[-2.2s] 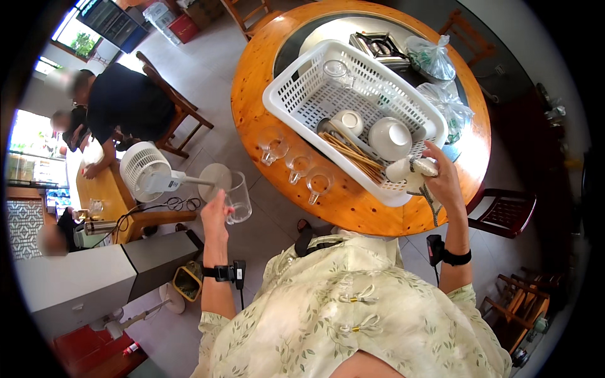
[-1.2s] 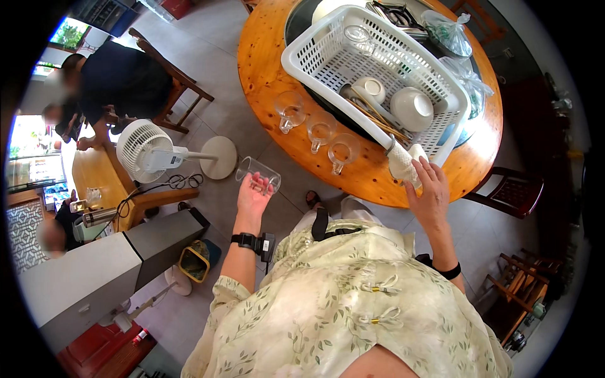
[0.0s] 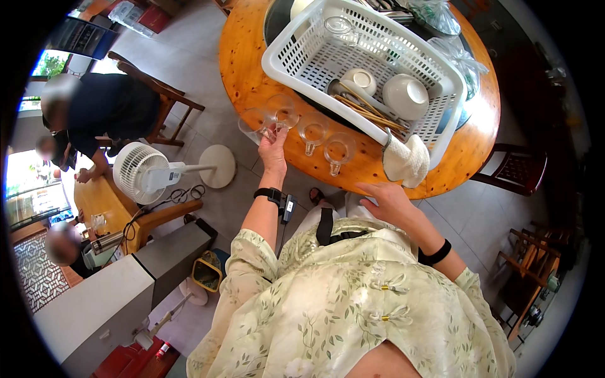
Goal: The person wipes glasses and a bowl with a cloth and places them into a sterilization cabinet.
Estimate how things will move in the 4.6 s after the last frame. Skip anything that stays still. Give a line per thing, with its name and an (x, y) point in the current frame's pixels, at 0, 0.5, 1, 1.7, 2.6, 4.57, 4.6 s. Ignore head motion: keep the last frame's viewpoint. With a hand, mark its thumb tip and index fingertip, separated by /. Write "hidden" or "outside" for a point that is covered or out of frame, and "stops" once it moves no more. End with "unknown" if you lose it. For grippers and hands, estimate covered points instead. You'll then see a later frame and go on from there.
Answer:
clear glass mug: (255, 126) (260, 128) (268, 141) (281, 139) (306, 308) hidden hidden
clear glass mug: (281, 112) (281, 112) (283, 125) (294, 115) (296, 301) hidden hidden
clear glass mug: (313, 131) (313, 131) (313, 131) (324, 120) (307, 281) hidden hidden
clear glass mug: (337, 151) (337, 151) (338, 151) (346, 153) (344, 201) outside outside
left hand: (281, 129)/(278, 123) (293, 132)/(292, 133) (321, 154)/(295, 130) (316, 133)/(308, 130) (307, 293)/(308, 295) (393, 299)/(391, 297) (392, 301)/(390, 298)
right hand: (366, 202)/(360, 187) (345, 181)/(343, 173) (342, 170)/(337, 167) (357, 172)/(354, 167) (354, 190)/(358, 194) outside outside

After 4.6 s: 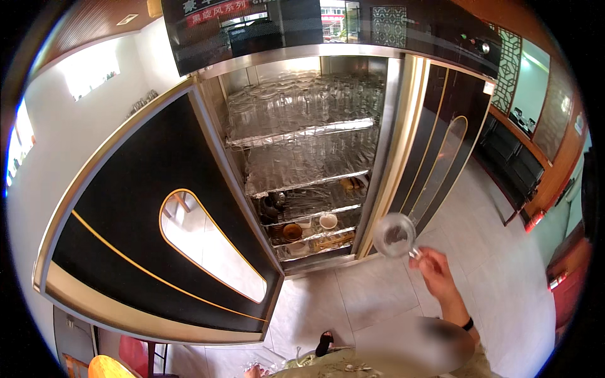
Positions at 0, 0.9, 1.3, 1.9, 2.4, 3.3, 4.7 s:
clear glass mug: hidden hidden hidden hidden (282, 356) (280, 269) (258, 281)
clear glass mug: hidden hidden hidden hidden (299, 342) (308, 274) (278, 262)
clear glass mug: hidden hidden hidden hidden hidden (306, 248) (324, 91)
clear glass mug: (394, 235) (284, 96) (269, 104) (268, 110) hidden hidden (266, 111)
left hand: (257, 359)/(259, 358) (278, 343)/(279, 342) (281, 340)/(282, 339) (280, 340)/(282, 339) (285, 345)/(285, 342) (284, 260)/(291, 260) (256, 272)/(267, 273)
right hand: (421, 261)/(418, 259) (298, 126)/(289, 120) (289, 131)/(282, 129) (285, 130)/(281, 132) (293, 155)/(285, 153) (330, 256)/(320, 238) (322, 99)/(329, 80)

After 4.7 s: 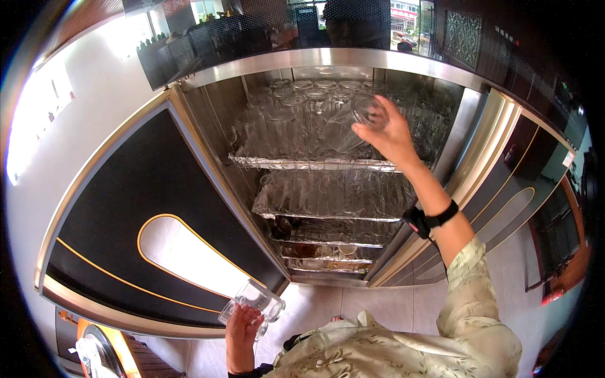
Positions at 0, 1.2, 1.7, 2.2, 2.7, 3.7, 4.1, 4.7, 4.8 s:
clear glass mug: (233, 313) (237, 314) (267, 278) (283, 279) (259, 300) (241, 327) (244, 323) (258, 305) (261, 294)
clear glass mug: (260, 301) (267, 304) (310, 283) (326, 285) (395, 188) (351, 117) (336, 119) stops
clear glass mug: (360, 117) (312, 127) stops
left hand: (234, 304)/(245, 308) (250, 311)/(260, 311) (266, 275)/(282, 278) (278, 268)/(292, 272) (244, 291)/(251, 292) (225, 319)/(230, 319) (234, 321)/(242, 319) (265, 315)/(275, 323) (262, 307)/(271, 322)
right hand: (355, 131)/(374, 98) (321, 184)/(322, 146) (337, 293)/(345, 263) (334, 316)/(340, 286) (380, 222)/(415, 165) (339, 123)/(367, 102) (325, 124)/(348, 108) (326, 147)/(344, 106) (327, 194)/(333, 149)

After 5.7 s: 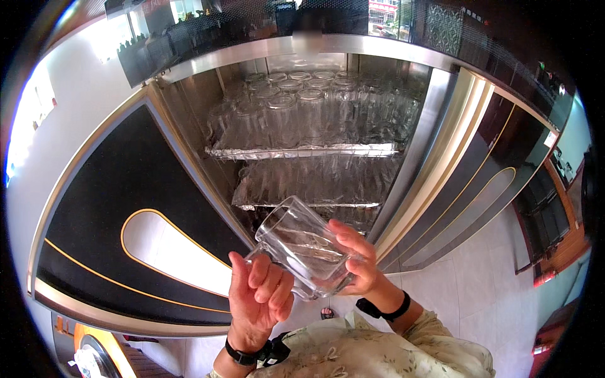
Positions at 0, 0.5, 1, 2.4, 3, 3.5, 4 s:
clear glass mug: (304, 246) (357, 130) (361, 101) hidden hidden hidden hidden
left hand: (228, 250)/(255, 278) (231, 283)/(244, 275) (217, 299)/(222, 293) (218, 333)/(224, 326) outside outside outside
right hand: (315, 285)/(346, 262) (363, 152)/(391, 107) (345, 101)/(370, 91) (331, 130)/(336, 108) (288, 325)/(276, 322) (256, 357)/(249, 355) outside

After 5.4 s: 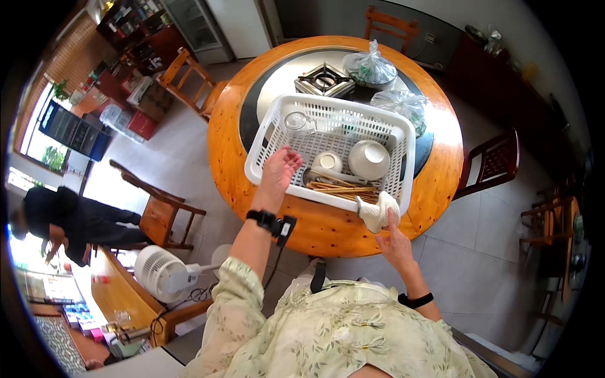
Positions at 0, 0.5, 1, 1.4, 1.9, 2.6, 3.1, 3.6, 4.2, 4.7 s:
clear glass mug: (299, 124) (299, 124) (298, 124) (296, 121) (346, 120) (393, 175) (362, 139) (373, 116) (388, 112) (424, 119)
white cloth with gray trim: (378, 212) (378, 213) (392, 225) (426, 216) (445, 157) (372, 161) (370, 157) (371, 153) (386, 161) (392, 135)
left hand: (287, 149)/(290, 148) (321, 131)/(319, 131) (317, 122)/(318, 126) (309, 128)/(310, 129) (332, 135)/(326, 149) (368, 194)/(355, 198) (316, 139)/(320, 168) (316, 122)/(337, 129) (317, 118)/(347, 139) (334, 125)/(366, 133)
right hand: (380, 238)/(393, 210) (386, 227)/(391, 215) (414, 241)/(413, 235) (447, 213)/(442, 206) (471, 160)/(461, 145) (372, 145)/(364, 152) (384, 155)/(372, 139) (364, 193)/(356, 176) (410, 155)/(393, 141) (369, 225)/(385, 117)

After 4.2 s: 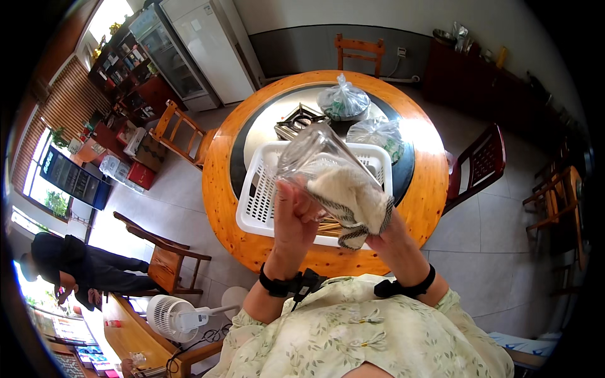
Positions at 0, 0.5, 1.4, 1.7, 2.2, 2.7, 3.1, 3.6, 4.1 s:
clear glass mug: (323, 172) (341, 182) (346, 198) (364, 190) (406, 227) (436, 295) (438, 358) outside hidden
white cloth with gray trim: (350, 201) (334, 188) (353, 210) (377, 198) (413, 235) (427, 298) (433, 363) outside hidden
left hand: (276, 180)/(305, 193) (291, 184)/(319, 186) (337, 212)/(329, 171) (357, 196)/(345, 180) (421, 244)/(406, 179) (432, 309)/(440, 289) outside/(470, 349) outside unknown
right hand: (370, 192)/(354, 182) (326, 266)/(320, 178) (401, 211)/(346, 185) (355, 240)/(352, 190) (438, 243)/(406, 220) (414, 303)/(438, 278) outside/(432, 358) outside unknown

